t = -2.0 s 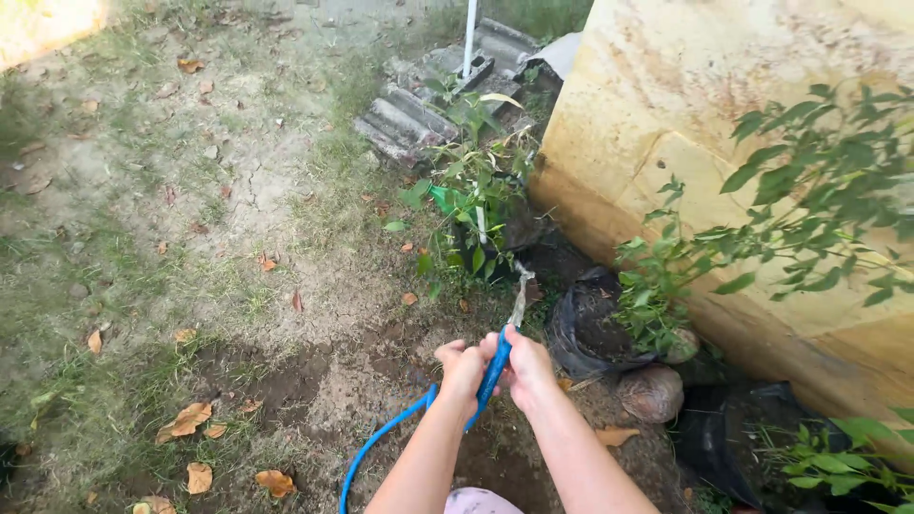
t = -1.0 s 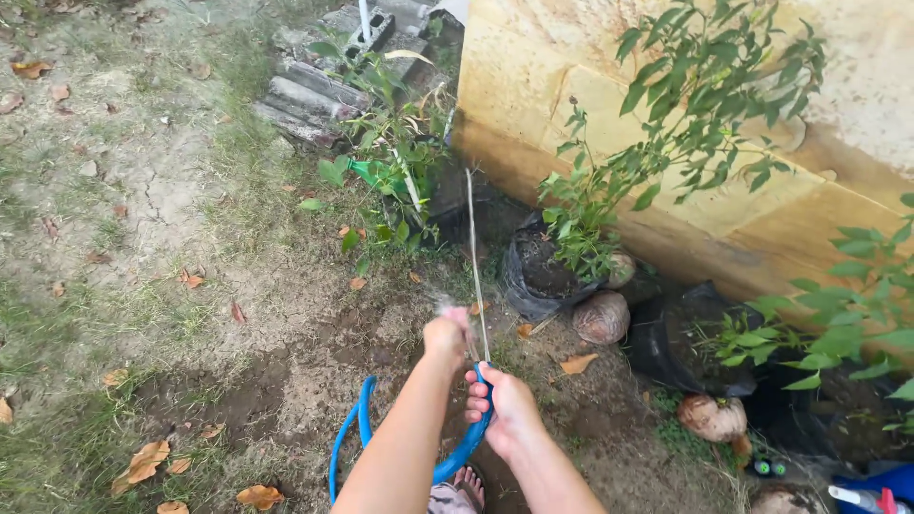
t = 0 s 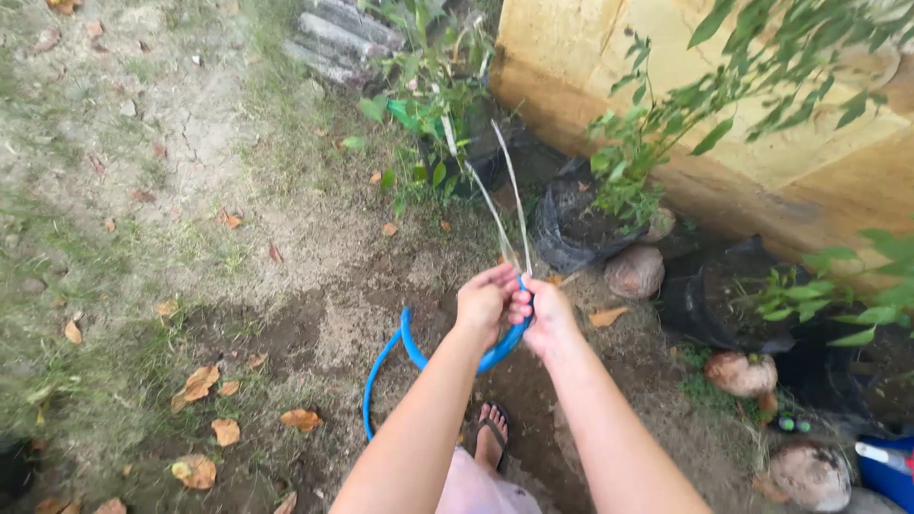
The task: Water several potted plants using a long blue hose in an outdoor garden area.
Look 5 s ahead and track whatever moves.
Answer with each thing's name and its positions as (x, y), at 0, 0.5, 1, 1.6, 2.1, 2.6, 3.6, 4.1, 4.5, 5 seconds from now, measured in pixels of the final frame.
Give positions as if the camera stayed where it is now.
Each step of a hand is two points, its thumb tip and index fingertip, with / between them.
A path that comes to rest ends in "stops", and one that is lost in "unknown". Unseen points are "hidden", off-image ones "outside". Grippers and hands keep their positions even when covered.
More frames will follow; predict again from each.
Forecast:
blue garden hose: (496, 356) (450, 353) (459, 353) (380, 437) (202, 474) (124, 415) outside outside outside outside
left hand: (508, 285)/(513, 265) (549, 309)/(565, 298) (561, 311)/(565, 328) (293, 303)/(307, 297) outside (79, 435)/(48, 434) outside outside outside outside
right hand: (525, 275)/(518, 284) (571, 294)/(565, 298) (583, 304)/(576, 307) (336, 344)/(338, 362) (55, 507)/(87, 507) outside outside outside outside outside

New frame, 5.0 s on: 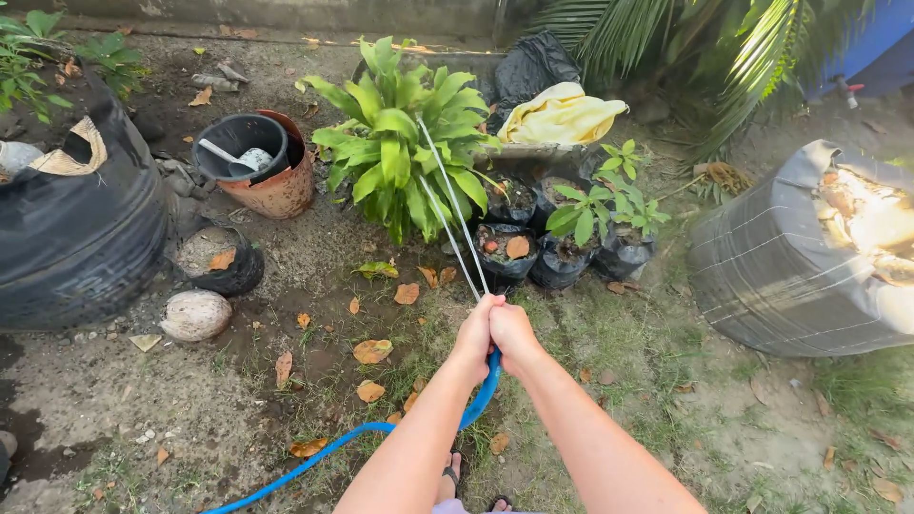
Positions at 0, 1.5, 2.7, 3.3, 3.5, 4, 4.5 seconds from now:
blue garden hose: (473, 411) (495, 411) (490, 422) (482, 420) (480, 419) (485, 428) (495, 426)
left hand: (500, 296)/(498, 319) (512, 298)/(509, 319) (518, 303)/(515, 324) (497, 297)/(497, 318) (489, 298)/(491, 317) (490, 304)/(493, 323) (529, 315)/(524, 339)
right hand: (489, 311)/(480, 317) (502, 311)/(493, 318) (506, 316)/(499, 322) (488, 312)/(478, 320) (482, 312)/(472, 320) (484, 318)/(474, 327) (517, 328)/(507, 334)

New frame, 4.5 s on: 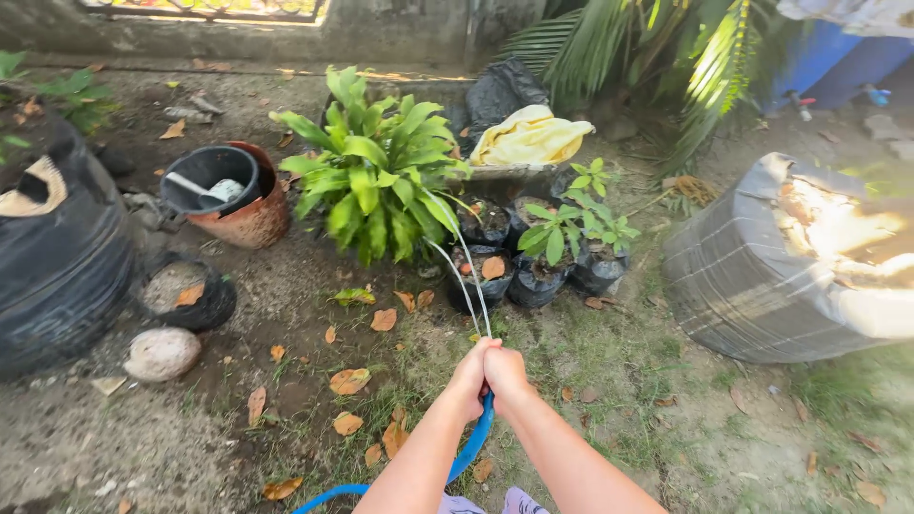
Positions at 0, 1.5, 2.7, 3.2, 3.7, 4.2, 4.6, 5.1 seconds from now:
blue garden hose: (467, 454) (484, 472) (485, 471) (485, 469) (503, 464) (516, 468) stops
left hand: (497, 338)/(492, 363) (530, 356)/(519, 381) (533, 354)/(524, 378) (532, 353)/(526, 378) (561, 361)/(553, 385) (576, 365)/(567, 387) stops
right hand: (487, 351)/(477, 358) (517, 368)/(511, 377) (520, 366)/(513, 372) (519, 366)/(511, 370) (547, 375)/(536, 376) (561, 376)/(550, 377) stops

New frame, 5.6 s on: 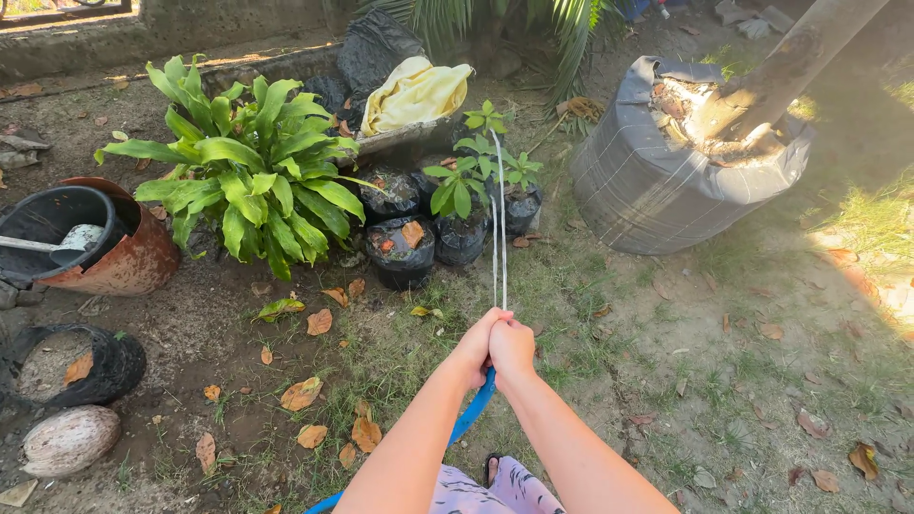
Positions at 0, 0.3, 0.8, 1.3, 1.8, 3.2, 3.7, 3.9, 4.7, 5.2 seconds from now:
blue garden hose: (467, 418) (469, 422) (468, 421) (468, 420) (467, 419) (466, 416) (446, 405) (441, 388) (443, 383) (462, 383)
left hand: (508, 311)/(503, 335) (509, 314)/(504, 337) (509, 314)/(504, 337) (508, 313)/(505, 335) (508, 311)/(504, 334) (517, 320)/(505, 341) (477, 326)/(490, 380) (414, 391)/(418, 421) (401, 416)/(388, 447) (416, 426)/(397, 449)
right hand: (499, 322)/(491, 328) (500, 324)/(489, 329) (499, 327)/(489, 330) (498, 325)/(488, 328) (498, 324)/(486, 326) (503, 330)/(496, 334) (522, 296)/(515, 300) (528, 278)/(521, 280) (504, 274)/(500, 276) (515, 282)/(508, 287)

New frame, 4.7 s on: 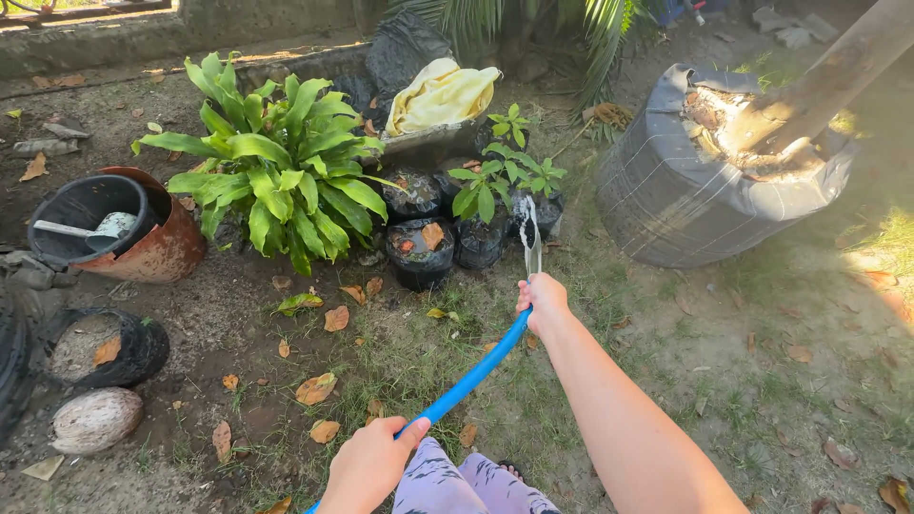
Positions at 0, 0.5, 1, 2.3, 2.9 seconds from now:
blue garden hose: (464, 387) (483, 389) (518, 370) (518, 238) (519, 238)
left hand: (423, 419)/(408, 449) (437, 429)/(417, 451) (475, 421)/(458, 449) (479, 281)/(465, 304) (481, 278)/(468, 304)
right hand: (529, 281)/(525, 282) (539, 289)/(532, 294) (549, 273)/(544, 280) (563, 132)/(555, 145) (560, 135)/(553, 147)

